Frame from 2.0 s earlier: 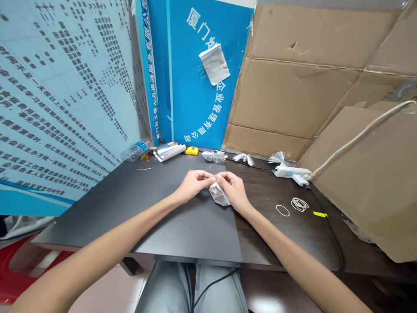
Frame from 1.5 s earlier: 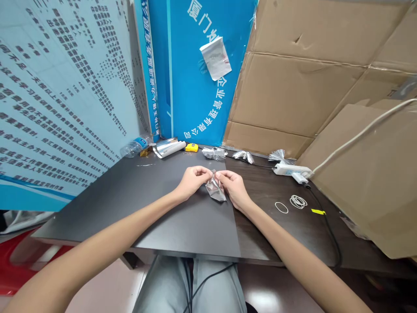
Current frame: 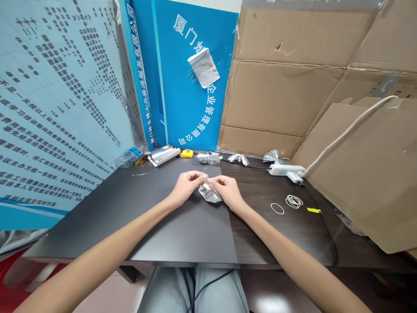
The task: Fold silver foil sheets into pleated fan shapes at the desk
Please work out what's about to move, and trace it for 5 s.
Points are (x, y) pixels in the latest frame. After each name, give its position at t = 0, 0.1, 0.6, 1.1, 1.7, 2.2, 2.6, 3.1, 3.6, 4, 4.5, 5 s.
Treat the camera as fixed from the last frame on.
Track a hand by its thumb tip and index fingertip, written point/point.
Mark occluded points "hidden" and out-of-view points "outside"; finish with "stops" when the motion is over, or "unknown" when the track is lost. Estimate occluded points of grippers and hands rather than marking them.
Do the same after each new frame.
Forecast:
folded silver foil sheet: (208, 192) (208, 192) (206, 187) (206, 190) (204, 200) (204, 199) (204, 198) (205, 197) (205, 197) (205, 197) (204, 194) (195, 192)
left hand: (208, 177)/(207, 179) (208, 176)/(206, 180) (205, 172)/(202, 177) (205, 176)/(203, 179) (202, 187)/(199, 193) (203, 200)/(202, 192) (204, 200)/(206, 193) (203, 199)/(205, 195) (203, 200)/(204, 195) (204, 199)/(204, 194) (206, 196)/(198, 182) (197, 176)/(199, 169)
right hand: (208, 179)/(208, 184) (208, 180)/(207, 184) (209, 180)/(210, 186) (207, 183)/(209, 188) (207, 194)/(205, 195) (211, 200)/(205, 201) (210, 200)/(204, 201) (209, 202)/(207, 204) (212, 209)/(209, 212) (212, 206)/(211, 211) (207, 186)/(207, 193) (198, 182)/(199, 182)

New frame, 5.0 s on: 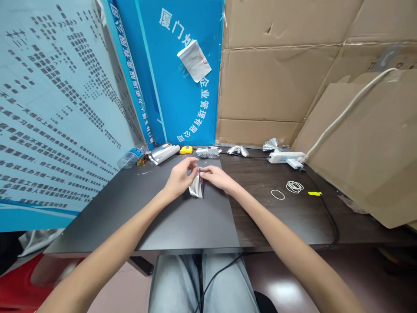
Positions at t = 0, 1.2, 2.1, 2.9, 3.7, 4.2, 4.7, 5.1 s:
folded silver foil sheet: (196, 184) (207, 181) (205, 185) (205, 188) (206, 188) (204, 187) stops
left hand: (197, 169)/(198, 162) (204, 170)/(201, 170) (203, 169)/(202, 171) (201, 167)/(196, 178) (201, 168)/(197, 178) (200, 167)/(198, 176) (200, 167)/(203, 171) (203, 171)/(202, 169)
right hand: (199, 175)/(199, 175) (202, 164)/(203, 167) (204, 170)/(201, 170) (206, 173)/(204, 177) (206, 175)/(205, 179) (203, 166)/(203, 169) (201, 169)/(203, 173) (202, 168)/(204, 173)

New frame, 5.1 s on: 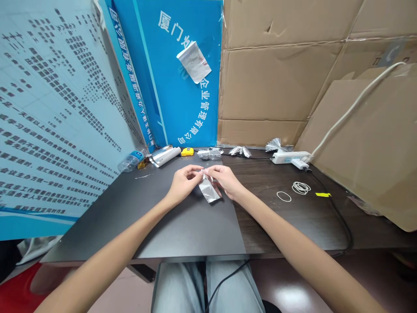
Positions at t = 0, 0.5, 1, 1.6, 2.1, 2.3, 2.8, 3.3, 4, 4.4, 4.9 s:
folded silver foil sheet: (209, 188) (207, 190) (209, 190) (208, 189) (205, 192) (203, 192) (213, 168) (206, 171) (201, 166) (203, 167) (207, 161)
right hand: (204, 171)/(206, 176) (203, 172)/(206, 178) (204, 173)/(209, 178) (204, 174)/(205, 177) (202, 174)/(202, 178) (202, 175)/(204, 178) (219, 158)/(220, 162) (214, 160)/(214, 161) (206, 178)/(198, 177) (205, 178)/(201, 179) (209, 176)/(204, 177)

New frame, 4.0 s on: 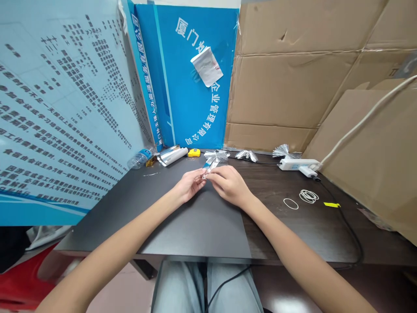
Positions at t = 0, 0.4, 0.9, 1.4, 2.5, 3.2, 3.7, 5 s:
folded silver foil sheet: (209, 168) (211, 169) (215, 163) (213, 162) (216, 162) (215, 161) (222, 169) (217, 185)
left hand: (207, 170)/(206, 170) (209, 171)/(208, 171) (212, 173)/(211, 172) (212, 173)/(211, 174) (213, 175)/(213, 171) (213, 176)/(211, 169) (213, 179)/(208, 172) (205, 188)/(212, 187)
right hand: (213, 180)/(205, 179) (213, 180)/(208, 180) (216, 178)/(211, 178) (211, 176)/(211, 176) (212, 174)/(222, 173) (212, 173)/(215, 178) (227, 168)/(232, 156) (228, 188)/(225, 187)

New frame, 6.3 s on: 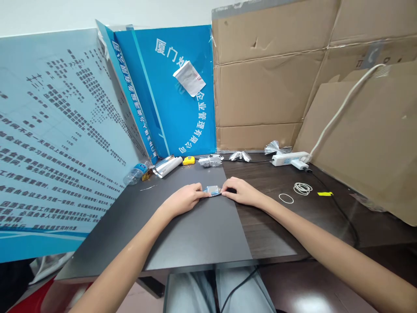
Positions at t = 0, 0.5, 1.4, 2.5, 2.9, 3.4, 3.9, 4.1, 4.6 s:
folded silver foil sheet: (213, 190) (212, 191) (212, 191) (212, 190) (210, 189) (212, 188) (212, 180) (212, 181) (213, 185)
left hand: (198, 196)/(210, 196) (200, 198)/(213, 196) (203, 197)/(206, 199) (204, 192)/(202, 192) (205, 191)/(204, 191) (205, 190)/(202, 191) (203, 184)/(202, 185) (205, 185)/(209, 181) (211, 188)/(215, 182)
right hand: (223, 193)/(223, 195) (223, 193)/(223, 195) (224, 194)/(223, 197) (220, 188)/(223, 193) (221, 187)/(221, 188) (220, 185)/(221, 186) (219, 181)/(219, 179) (218, 181)/(219, 178) (215, 186)/(213, 185)

